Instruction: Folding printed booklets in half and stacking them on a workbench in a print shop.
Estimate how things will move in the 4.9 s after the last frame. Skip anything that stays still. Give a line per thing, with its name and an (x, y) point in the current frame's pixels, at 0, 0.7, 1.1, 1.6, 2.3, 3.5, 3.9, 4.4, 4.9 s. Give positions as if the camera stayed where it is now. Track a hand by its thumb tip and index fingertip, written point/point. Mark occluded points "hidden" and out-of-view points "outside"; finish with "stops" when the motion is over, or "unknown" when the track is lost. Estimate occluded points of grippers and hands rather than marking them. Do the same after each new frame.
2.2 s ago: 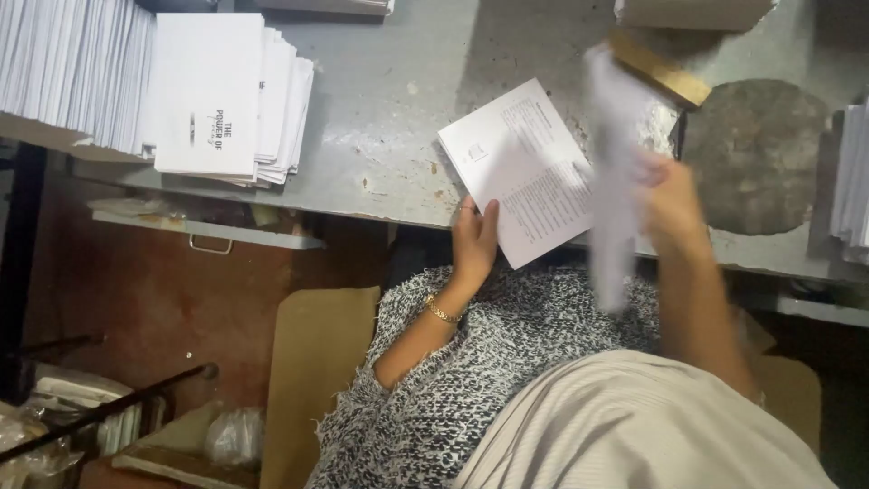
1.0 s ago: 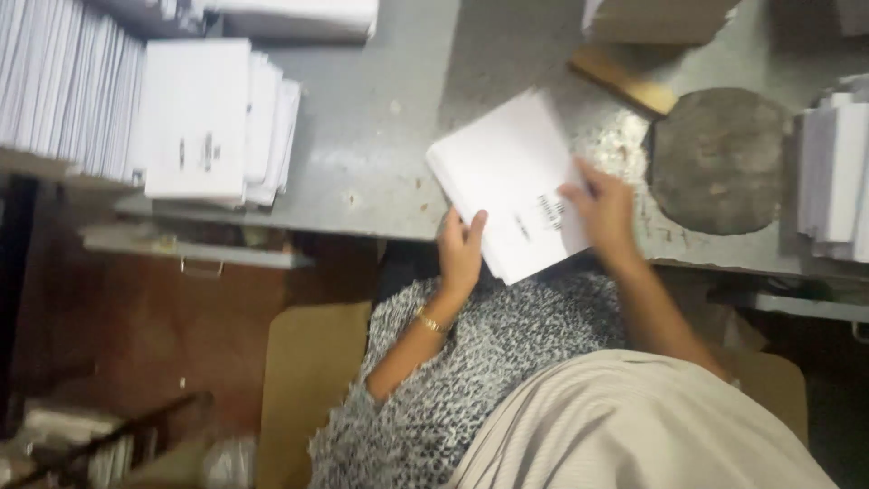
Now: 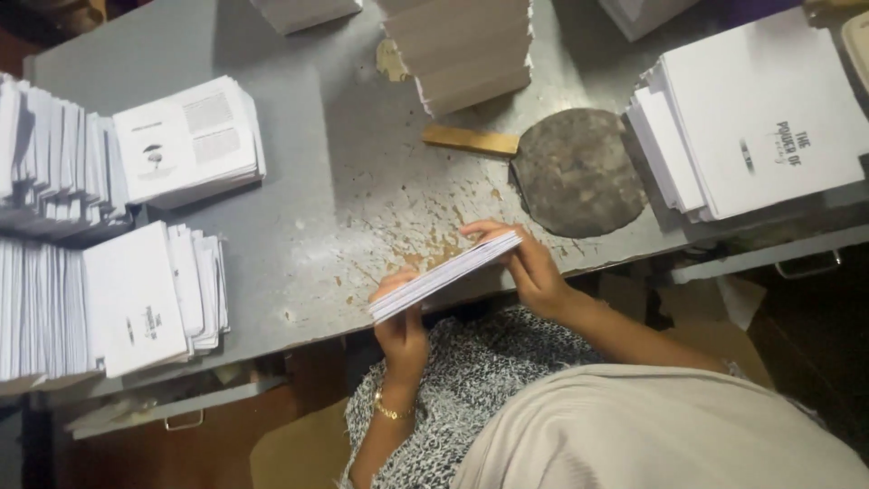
white booklet with title page: (445, 276) (414, 277) (488, 331) (427, 217) (724, 124) (744, 121) (737, 129) stops
left hand: (420, 298)/(409, 288) (403, 305)/(387, 293) (443, 343)/(443, 314) (385, 266)/(379, 255) (691, 123)/(658, 120) (702, 118)/(643, 90) (477, 198)/(488, 194) (193, 324)/(194, 323) (180, 317)/(164, 313)
right hand: (499, 248)/(478, 242) (488, 263)/(473, 245) (538, 294)/(522, 295) (542, 360)/(520, 364) (485, 285)/(487, 301) (502, 257)/(493, 261) (480, 303)/(470, 307) (474, 292)/(458, 299) (472, 297)/(457, 301)

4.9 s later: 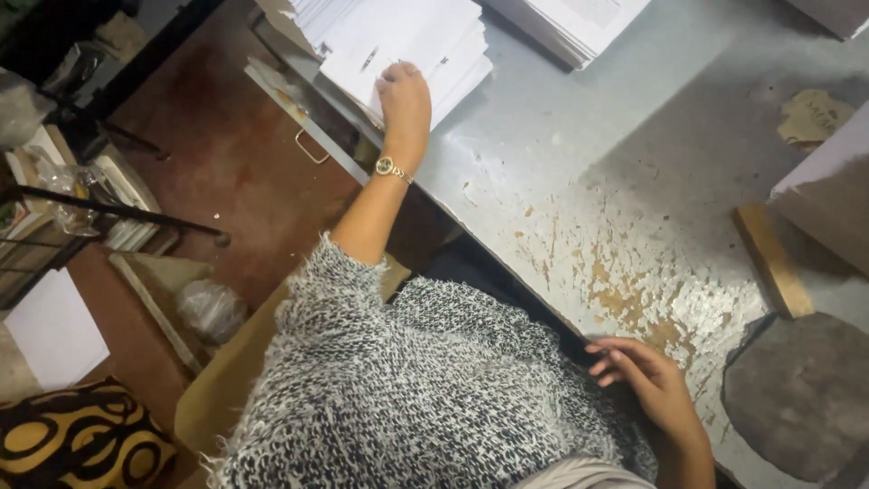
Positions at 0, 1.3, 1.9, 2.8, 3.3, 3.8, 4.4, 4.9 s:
bundle of folded printed sections: (401, 48) (664, 251) (694, 288) (654, 307) (562, 154) (502, 144) stops
left hand: (402, 90)/(397, 73) (568, 257)/(572, 231) (636, 303)/(628, 290) (588, 288)/(582, 269) (499, 179)/(490, 170) (460, 175)/(418, 161) (466, 178)/(428, 144) (470, 183)/(429, 146)
right hand: (610, 358)/(593, 343) (666, 360)/(671, 311) (696, 348)/(739, 333) (717, 363)/(722, 355) (694, 346)/(689, 328) (677, 340)/(672, 324) stops

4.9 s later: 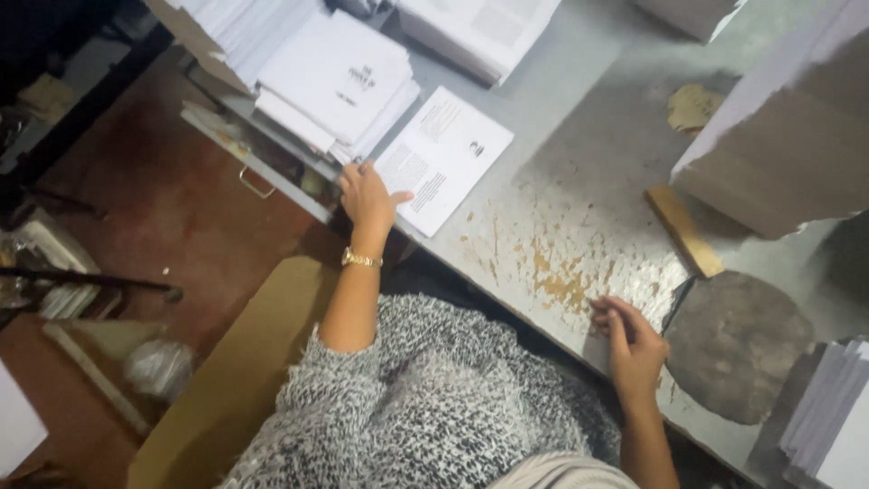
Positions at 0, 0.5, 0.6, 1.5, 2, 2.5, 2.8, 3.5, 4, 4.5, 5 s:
folded printed sheet with text pages: hidden (477, 144) (504, 161) (565, 256) (550, 264) (586, 265) (618, 270) (610, 273) (571, 265) (555, 268) (557, 280)
left hand: (410, 195)/(367, 165) (427, 185)/(426, 180) (452, 204)/(465, 200) (578, 339)/(578, 330) (549, 211)/(538, 185) (608, 329)/(621, 273) (612, 326)/(626, 281) (633, 291)/(636, 241) (579, 312)/(589, 279) (503, 291)/(489, 283) (515, 271)/(515, 268)
right hand: (614, 312)/(604, 299) (612, 312)/(604, 300) (614, 311)/(608, 299) (578, 321)/(594, 293) (563, 330)/(570, 300) (546, 362)/(595, 291) (646, 321)/(670, 320) (647, 332)/(645, 332) (606, 313)/(615, 288) (595, 315)/(601, 290) (580, 320)/(576, 294)

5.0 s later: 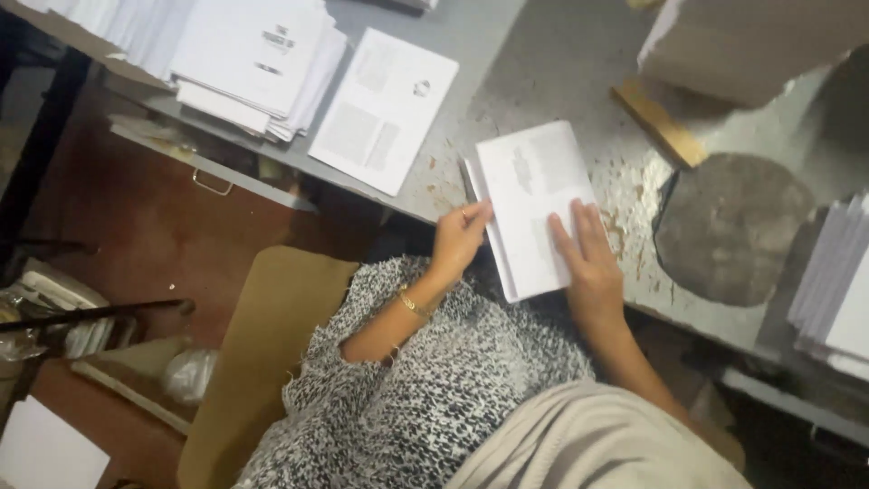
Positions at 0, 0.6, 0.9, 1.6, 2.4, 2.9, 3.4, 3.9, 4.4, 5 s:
folded printed sheet with text pages: (534, 209) (553, 216) (560, 219) (564, 220) (557, 216) (557, 222) (550, 232) (552, 236) stops
left hand: (491, 210)/(491, 207) (511, 218)/(502, 206) (519, 222)/(506, 206) (511, 231)/(496, 215) (508, 237)/(490, 224) (499, 232)/(478, 222) (480, 231)/(470, 219) (481, 232)/(472, 221) (486, 232)/(476, 220) (493, 231)/(481, 219)
right hand: (563, 245)/(552, 220) (589, 247)/(627, 208) (591, 244)/(609, 229) (620, 237)/(627, 228) (607, 241)/(623, 217) (619, 242)/(630, 230) (632, 264)/(635, 250) (640, 268)/(640, 256) (641, 271)/(640, 260) (634, 265)/(635, 256)

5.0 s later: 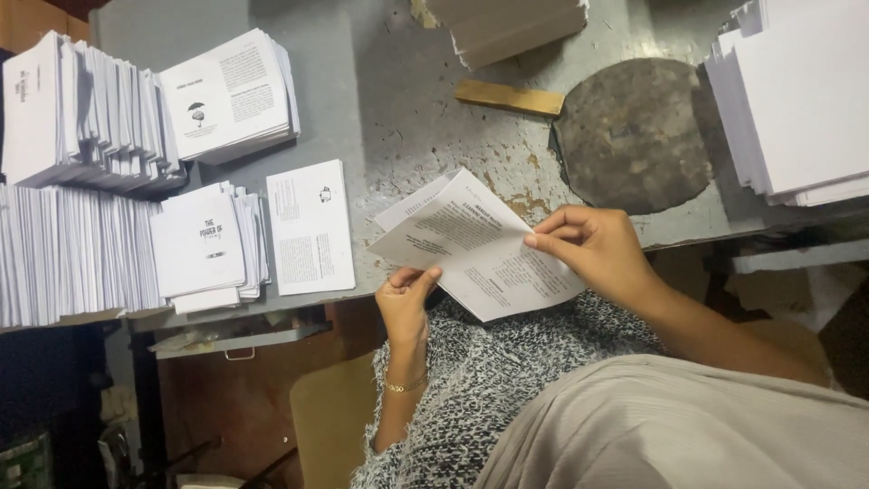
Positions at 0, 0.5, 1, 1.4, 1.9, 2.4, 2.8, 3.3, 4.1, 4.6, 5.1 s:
folded printed sheet with text pages: (477, 244) (492, 208) (484, 210) (440, 195) (422, 188) (421, 187) (421, 189) (414, 193) stops
wooden creasing block: (509, 98) (509, 98) (509, 98) (509, 98) (509, 98) (509, 98) (509, 98) (509, 98) (492, 160) (546, 237) (501, 132)
left hand: (439, 269)/(425, 265) (455, 233)/(437, 219) (440, 232)/(427, 218) (405, 211)/(393, 197) (387, 206)/(348, 180) (445, 206)/(455, 186) (458, 212)/(449, 176) (457, 213)/(443, 172) (454, 210)/(401, 161) stops
right hand: (532, 241)/(530, 233) (546, 201)/(552, 190) (536, 199)/(545, 190) (479, 184)/(486, 177) (470, 178)/(474, 171) (470, 174)/(478, 165) (467, 174)/(475, 169) (501, 131)/(488, 138) (481, 175)/(458, 168) (546, 257)/(529, 254) (482, 141)/(492, 148)

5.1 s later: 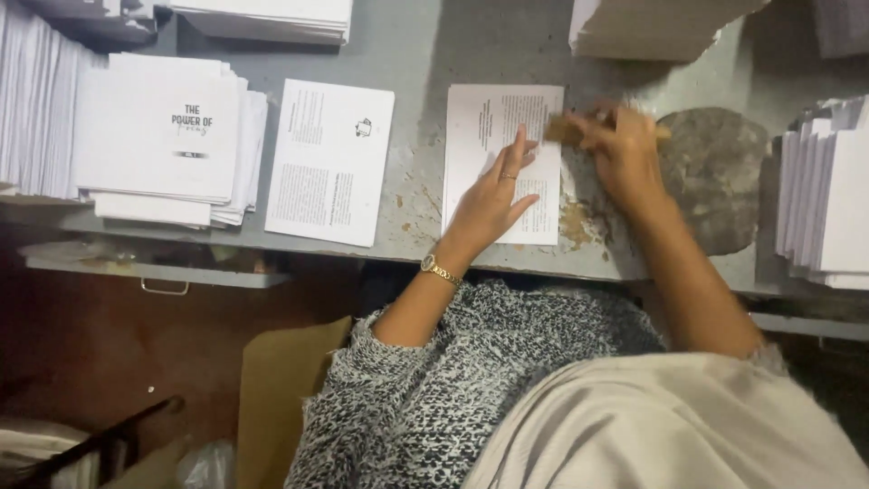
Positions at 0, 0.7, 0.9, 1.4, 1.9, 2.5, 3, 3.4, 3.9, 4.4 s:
folded printed sheet with text pages: (502, 163) (552, 211) stops
folded printed sheet with small illustration: hidden hidden hidden hidden (363, 149) (481, 173) (477, 168) (473, 158) (473, 160) (483, 169)
wooden creasing block: (607, 130) (616, 101) stops
left hand: (537, 195)/(523, 123) (481, 165)/(475, 136) (350, 166)/(331, 150) (329, 202)/(263, 192) (354, 207)/(342, 207) (532, 247)/(533, 226) (519, 238)/(519, 218) (464, 225)/(465, 223) (466, 221)/(467, 223) (531, 242)/(520, 233)
right hand: (579, 131)/(583, 143) (509, 186)/(524, 144) (501, 190)/(518, 146) (503, 192)/(517, 150) (515, 189)/(523, 153) (534, 177)/(560, 129) (524, 195)/(580, 125) (535, 182)/(538, 145) (533, 179)/(525, 161) (549, 169)/(537, 155)

